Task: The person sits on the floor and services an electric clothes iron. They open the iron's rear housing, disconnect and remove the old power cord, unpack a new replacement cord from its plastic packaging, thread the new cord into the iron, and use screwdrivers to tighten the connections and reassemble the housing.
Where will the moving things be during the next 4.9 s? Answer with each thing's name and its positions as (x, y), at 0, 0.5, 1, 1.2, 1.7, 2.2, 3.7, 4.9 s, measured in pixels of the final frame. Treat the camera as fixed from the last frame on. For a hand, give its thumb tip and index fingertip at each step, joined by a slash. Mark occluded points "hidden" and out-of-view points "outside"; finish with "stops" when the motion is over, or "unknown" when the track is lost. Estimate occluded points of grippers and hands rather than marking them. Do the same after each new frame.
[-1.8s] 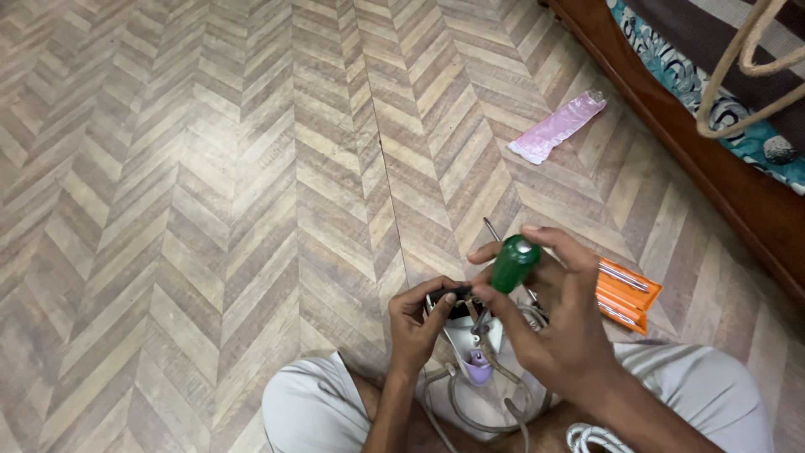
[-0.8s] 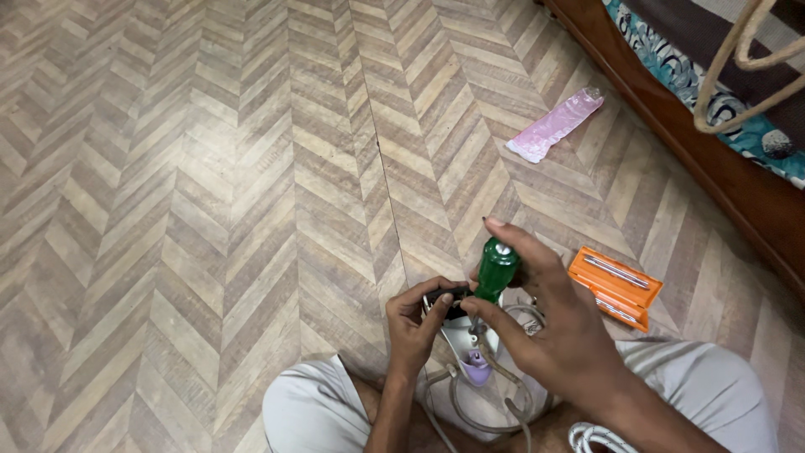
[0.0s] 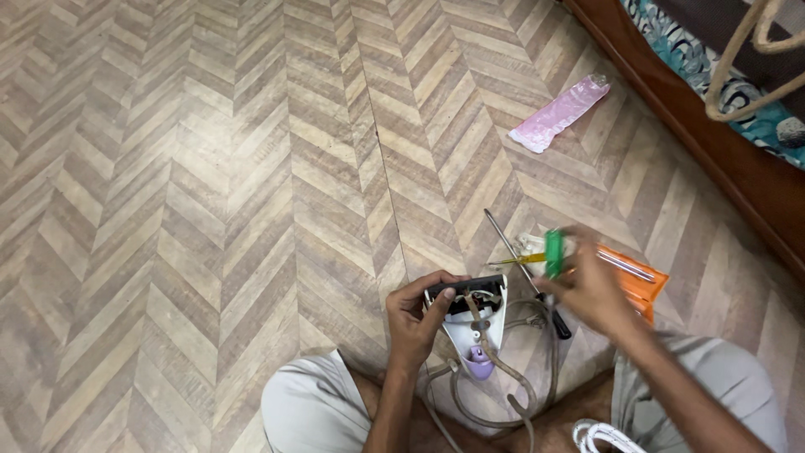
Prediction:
green-handled screwdriver: (553, 267) (519, 322) (519, 322) (519, 322) (519, 322) (519, 322) (513, 316) (577, 276)
white and purple clothes iron: (472, 323) (469, 324) (471, 325) (471, 324) (472, 327) (468, 330) (473, 336) (489, 334)
left hand: (452, 290)/(455, 278) (449, 294)/(452, 281) (452, 294)/(456, 282) (454, 294)/(458, 281) (454, 294)/(459, 283) (447, 299)/(451, 287) (453, 308)/(457, 297) (469, 299)/(474, 287)
right hand: (534, 277)/(565, 230) (522, 278)/(528, 257) (476, 343)/(474, 322) (477, 338)/(481, 323) (492, 324)/(486, 315) (527, 270)/(527, 261) (499, 313)/(503, 302) (620, 277)/(662, 196)

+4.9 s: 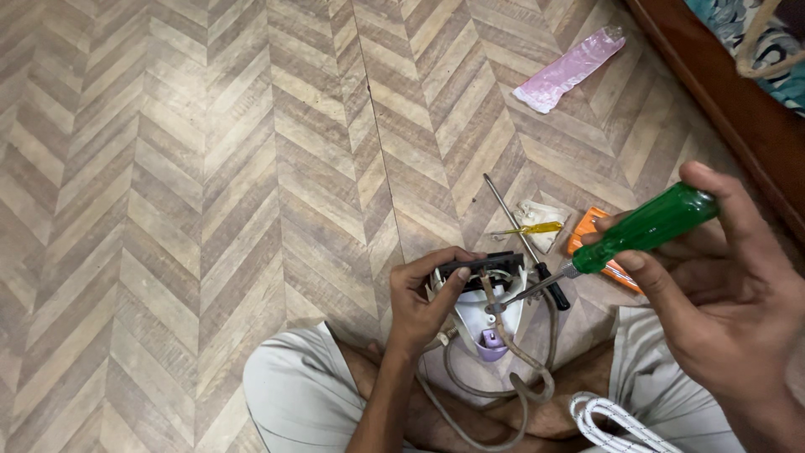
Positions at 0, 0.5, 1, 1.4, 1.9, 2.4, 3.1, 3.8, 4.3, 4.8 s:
green-handled screwdriver: (604, 247) (604, 243) (602, 241) (599, 239) (596, 244) (575, 251) (564, 242) (549, 233) (554, 233) hidden
right hand: (632, 248)/(689, 159) (632, 247)/(684, 156) (628, 239)/(680, 148) (627, 238)/(678, 148) (609, 248)/(665, 152) (563, 275)/(606, 185) (570, 248)/(592, 167) (550, 238)/(590, 167) (532, 264)/(591, 185) (532, 268)/(531, 191)

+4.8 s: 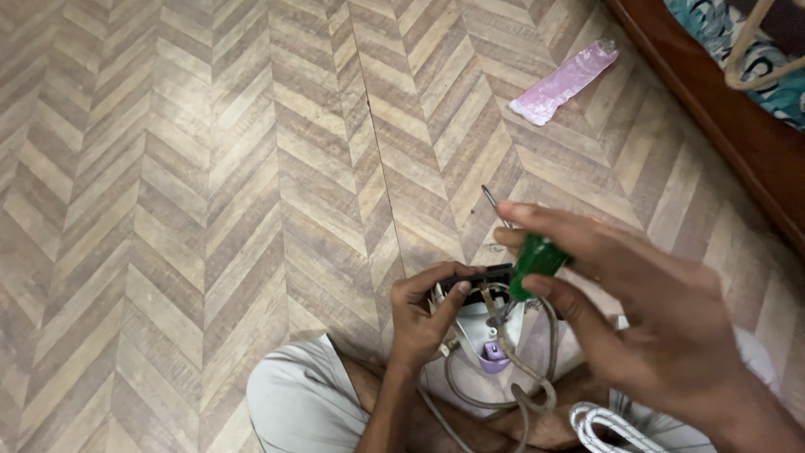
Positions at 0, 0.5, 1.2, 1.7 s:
white and purple clothes iron: (483, 317) (473, 314) (459, 312) (459, 311)
left hand: (466, 283)/(472, 272) (454, 283)/(458, 270) (437, 281)/(440, 267) (437, 280)/(442, 267)
right hand: (527, 281)/(523, 207) (519, 279)/(532, 204) (515, 303)/(501, 237) (517, 293)/(509, 221)

